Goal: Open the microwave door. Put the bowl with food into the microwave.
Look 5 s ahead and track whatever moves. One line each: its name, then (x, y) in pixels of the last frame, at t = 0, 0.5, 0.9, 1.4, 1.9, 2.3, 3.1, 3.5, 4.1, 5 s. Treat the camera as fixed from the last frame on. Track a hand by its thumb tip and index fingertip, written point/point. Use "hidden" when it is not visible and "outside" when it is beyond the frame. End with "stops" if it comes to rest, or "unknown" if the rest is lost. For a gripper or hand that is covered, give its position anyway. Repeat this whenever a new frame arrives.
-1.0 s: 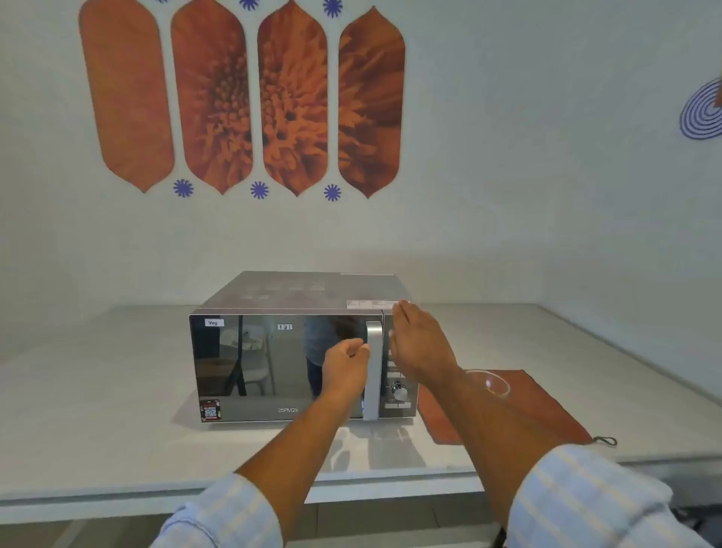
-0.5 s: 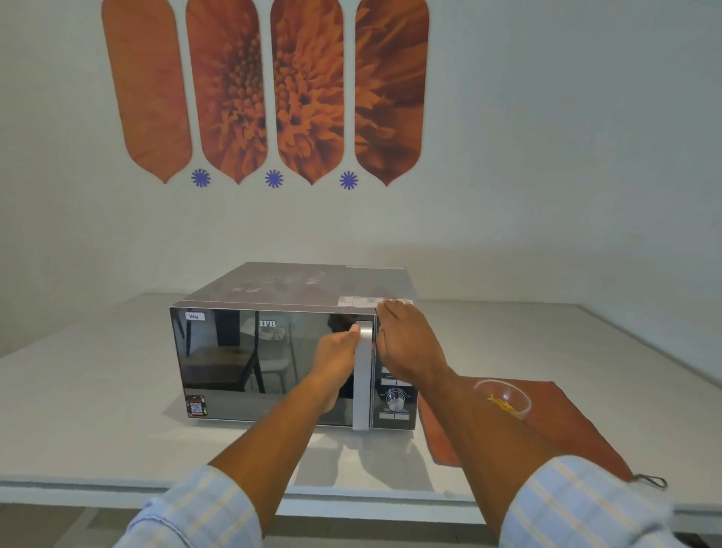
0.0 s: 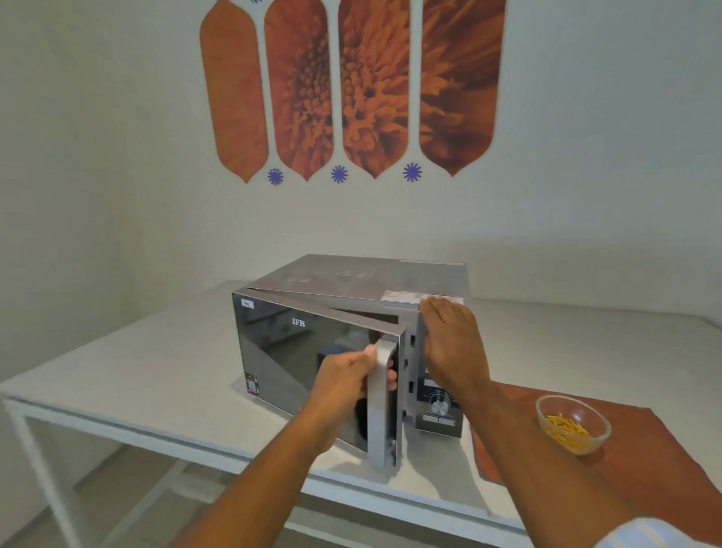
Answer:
microwave door with silver handle: (310, 373) (279, 411) (224, 433) (179, 432) (155, 426) (169, 411) stops
small glass bowl with yellow food: (572, 426) (572, 426) (572, 426) (572, 426) (572, 426) (572, 426) (572, 426) (572, 420) (573, 422) (388, 427)
left hand: (373, 349)/(390, 369) (300, 299)/(280, 296) (293, 335)/(247, 349) (264, 349)/(214, 345) (256, 359)/(203, 315) (300, 342)/(261, 313) (540, 376)/(519, 355) (550, 398)/(541, 392) (539, 390)/(555, 405) (357, 408)/(374, 393)
right hand: (419, 330)/(423, 306) (413, 328)/(422, 311) (410, 331)/(424, 311) (409, 334)/(424, 313) (407, 333)/(423, 312) (406, 328)/(426, 303) (607, 390)/(630, 381) (605, 417)/(611, 412) (606, 420)/(606, 411) (426, 419)/(435, 399)

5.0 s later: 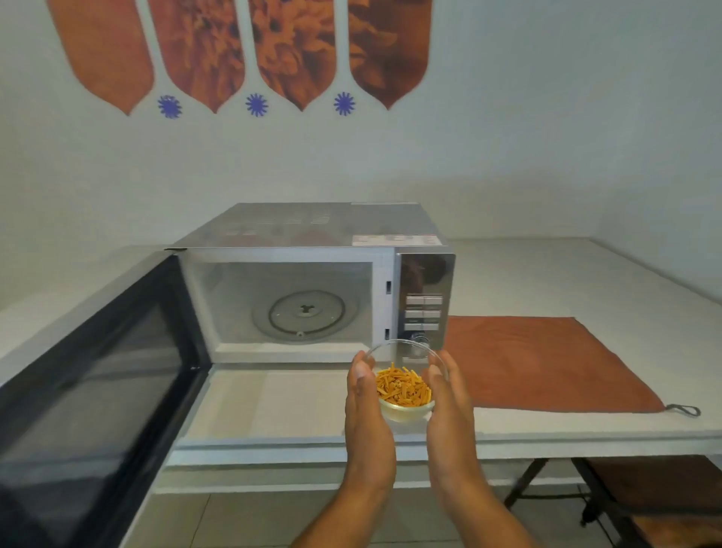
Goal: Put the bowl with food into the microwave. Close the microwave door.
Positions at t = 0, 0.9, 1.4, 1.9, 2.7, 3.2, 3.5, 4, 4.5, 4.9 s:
microwave door with silver handle: (96, 401) (96, 401) (96, 401) (96, 401) (96, 401) (96, 401) (136, 418) (159, 416) (258, 382) (287, 342)
small glass bowl with yellow food: (403, 382) (306, 303) (300, 296) (303, 296) (301, 304) (301, 304) (301, 304) (301, 304) (301, 304) hidden
left hand: (364, 369)/(367, 348) (272, 278)/(296, 278) (264, 266)/(278, 283) (266, 268)/(283, 284) (258, 293)/(275, 294) (235, 293)/(219, 275) (154, 309)/(107, 308) (101, 361)/(95, 379) (246, 336)/(253, 295) (335, 295)/(324, 264)
right hand: (432, 365)/(435, 343) (325, 284)/(323, 281) (318, 273)/(319, 275) (322, 274)/(326, 276) (331, 289)/(346, 270) (367, 281)/(381, 241) (394, 266)/(416, 249) (400, 279)/(416, 260) (396, 273)/(415, 257) (401, 267)/(413, 252)

